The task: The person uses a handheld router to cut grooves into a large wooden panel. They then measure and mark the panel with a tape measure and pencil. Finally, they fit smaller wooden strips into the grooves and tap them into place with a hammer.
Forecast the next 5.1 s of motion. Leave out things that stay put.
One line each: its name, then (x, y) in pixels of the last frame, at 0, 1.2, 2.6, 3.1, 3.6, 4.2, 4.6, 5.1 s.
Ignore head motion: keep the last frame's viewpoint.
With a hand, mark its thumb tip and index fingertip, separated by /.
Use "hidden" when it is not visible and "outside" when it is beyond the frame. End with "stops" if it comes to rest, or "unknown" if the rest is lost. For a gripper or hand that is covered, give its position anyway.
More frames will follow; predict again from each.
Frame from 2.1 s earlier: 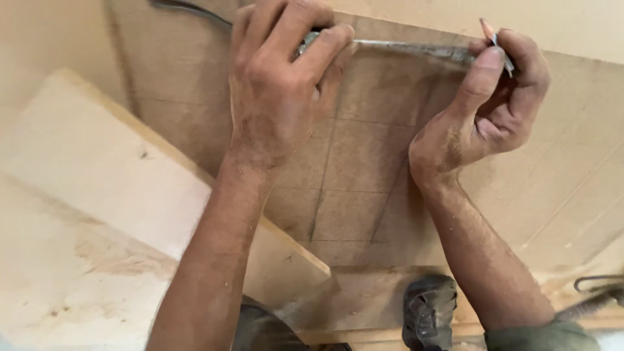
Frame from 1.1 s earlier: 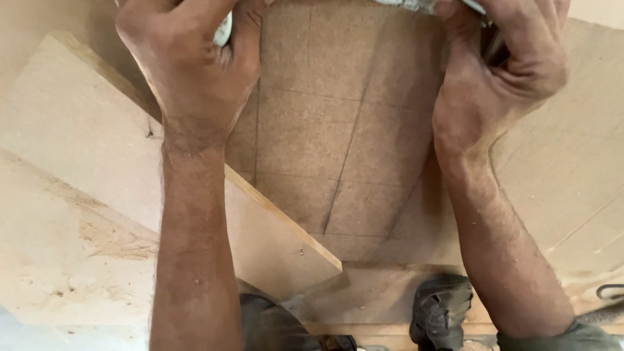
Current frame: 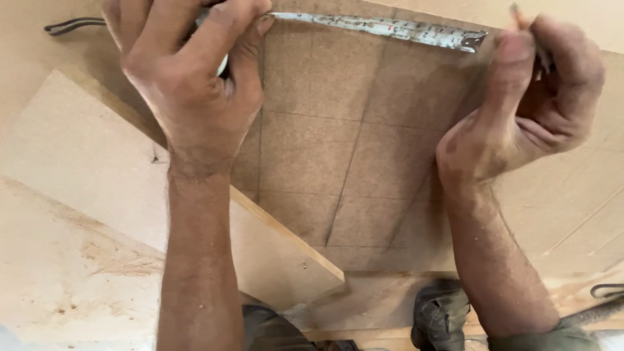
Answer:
white and orange tape measure: (215, 47) (246, 26) (220, 125) (135, 180) (233, 217) (224, 231) (223, 230) (233, 231)
short pencil: (532, 37) (350, 38) (273, 279) (509, 321) (402, 224) (395, 239) (393, 238) (355, 235)
long MDF strip with nails: (141, 190) (141, 190) (146, 181) (136, 258) stops
left hand: (256, 20)/(266, 12) (285, 13)/(288, 7) (251, 93)/(247, 92) (168, 171)/(160, 169) (257, 208)/(255, 207) (249, 215)/(252, 216) (243, 212)/(253, 216) (251, 211)/(257, 216)
right hand: (496, 49)/(520, 37) (346, 37)/(337, 23) (282, 281)/(286, 270) (500, 315)/(496, 289) (376, 226)/(391, 221) (362, 207)/(388, 245) (364, 210)/(388, 244) (360, 248)/(359, 234)

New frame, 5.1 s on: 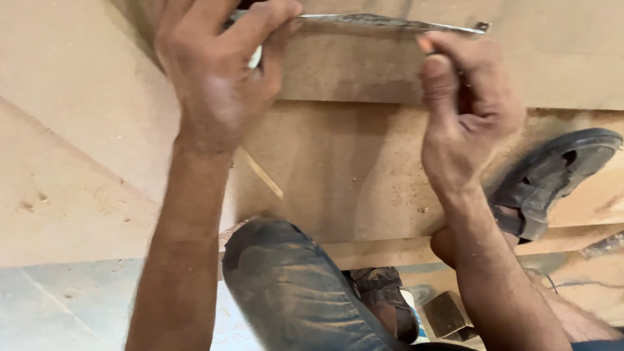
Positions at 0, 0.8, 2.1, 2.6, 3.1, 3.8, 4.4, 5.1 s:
white and orange tape measure: (253, 55) (258, 21) (257, 22) (332, 61) (325, 56) (323, 61) (323, 69) (320, 69)
short pencil: (431, 49) (359, 38) (460, 40) outside (533, 24) (516, 22) (508, 29) (506, 29)
left hand: (278, 24)/(289, 14) (292, 25)/(299, 10) (288, 30)/(295, 22) (365, 42)/(367, 36) (361, 32)/(364, 29) (350, 46)/(366, 31) (357, 43)/(360, 37) (350, 45)/(355, 39)
right hand: (440, 64)/(434, 51) (352, 34)/(353, 23) (457, 41)/(465, 28) outside (509, 53)/(538, 35) (509, 39)/(528, 29) (492, 41)/(513, 35) (490, 39)/(510, 35)

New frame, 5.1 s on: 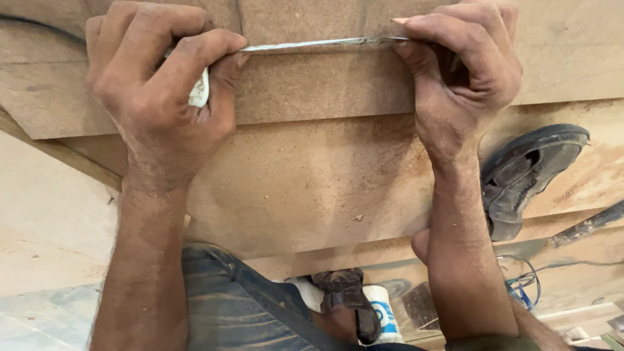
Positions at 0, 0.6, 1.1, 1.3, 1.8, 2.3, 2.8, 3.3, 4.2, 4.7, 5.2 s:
white and orange tape measure: (199, 88) (204, 88) (216, 86) (223, 87) (230, 87) (231, 86) (228, 83) (311, 80) (302, 63) (297, 75) (295, 78)
short pencil: (406, 22) (408, 21) (356, 80) (325, 69) (322, 63) (322, 62) hidden hidden hidden hidden hidden
left hand: (233, 56)/(232, 51) (239, 51)/(237, 50) (239, 56)/(240, 48) (245, 52)/(246, 47) (253, 51)/(251, 46) (253, 52)/(250, 47) (246, 50)/(244, 46) (339, 62)/(342, 59) (330, 44)/(336, 38) (316, 55)/(329, 49) (317, 48)/(331, 45)
right hand: (393, 34)/(408, 30) (396, 34)/(412, 32) (363, 75)/(367, 61) (325, 70)/(322, 54) (317, 58)/(313, 45) (318, 56)/(315, 43) (467, 48)/(472, 36) (408, 183)/(407, 179) (504, 43)/(524, 23) (485, 33)/(492, 30) (486, 35)/(494, 25)

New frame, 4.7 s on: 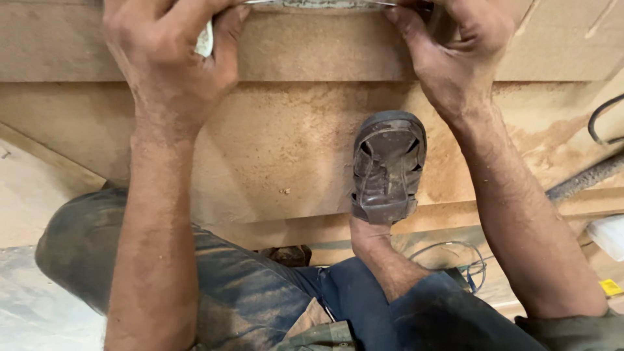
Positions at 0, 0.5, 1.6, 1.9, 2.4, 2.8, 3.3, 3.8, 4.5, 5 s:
white and orange tape measure: (204, 39) (203, 42) (227, 31) (226, 23) (225, 18) (224, 14) (221, 45) (278, 33) (286, 45) (292, 47)
short pencil: hidden hidden (317, 28) (316, 23) (319, 24) (446, 19) (606, 13) hidden hidden hidden
left hand: (225, 19)/(233, 13) (226, 12)/(236, 10) (251, 10)/outside (251, 10)/outside (255, 9)/outside (254, 10)/(252, 3) (258, 27)/(258, 19) (300, 19)/(306, 11) (316, 18)/(318, 11) (324, 16)/(321, 13)
right hand: (402, 12)/(405, 8) (402, 13)/(402, 1) (311, 25)/(306, 7) (313, 23)/(308, 5) (316, 24)/(310, 8) (343, 20)/(341, 7) (601, 15)/outside (465, 15)/outside (472, 1)/outside (471, 3)/outside

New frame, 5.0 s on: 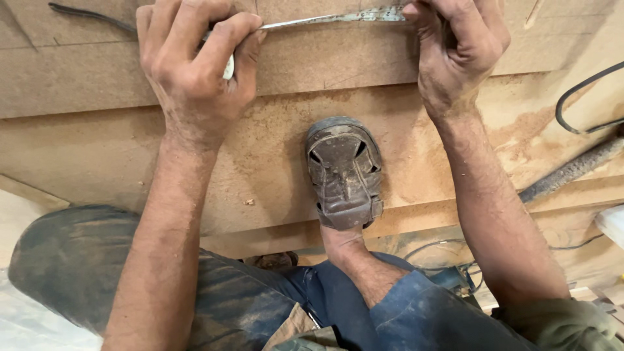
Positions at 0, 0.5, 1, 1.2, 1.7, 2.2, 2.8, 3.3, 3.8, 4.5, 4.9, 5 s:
white and orange tape measure: (226, 64) (228, 64) (235, 54) (237, 52) (237, 38) (236, 39) (227, 54) (205, 75) (58, 157) outside stops
short pencil: hidden (441, 35) (323, 42) (323, 42) (324, 39) (327, 38) hidden hidden hidden hidden hidden hidden
long MDF strip with nails: (19, 205) (19, 205) (19, 205) (19, 205) (19, 205) (19, 205) (19, 205) (19, 205) (19, 205) outside outside outside
left hand: (255, 32)/(250, 30) (257, 32)/(254, 28) (262, 33)/(261, 22) (262, 34)/(262, 23) (270, 28)/(267, 21) (271, 27)/(265, 26) (266, 35)/(259, 27) (237, 49)/(230, 26) unknown
right hand: (411, 2)/outside (429, 39)/(436, 27) (318, 42)/(312, 25) (319, 43)/(311, 27) (322, 40)/(312, 27) (326, 39)/(317, 26) outside outside outside (418, 94)/(418, 66) (327, 131)/(319, 110) (318, 135)/(312, 115)

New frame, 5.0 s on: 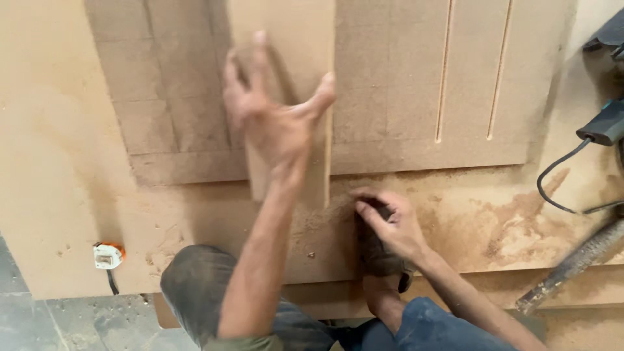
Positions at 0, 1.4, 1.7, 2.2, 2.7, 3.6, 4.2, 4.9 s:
long MDF strip with nails: (285, 78) (303, 87) (304, 88) (299, 68) (299, 62) (326, 69) (301, 55) (313, 64)
hammer with worn handle: (575, 262) (575, 262) (575, 262) (575, 262) (575, 262) (575, 262) (607, 219) (562, 24)
left hand: (320, 93)/(249, 49) (339, 59)/(269, 30) (339, 58)/(270, 27) (338, 47)/(269, 5) (334, 46)/(266, 3) (314, 58)/(248, 8) (344, 42)/(273, 1) (356, 42)/outside
right hand: (362, 207)/(357, 194) (349, 194)/(339, 174) (351, 195)/(340, 175) (352, 194)/(341, 174) (351, 194)/(339, 172) (518, 245)/(555, 251) (557, 231)/(577, 225) (451, 58)/(458, 39)

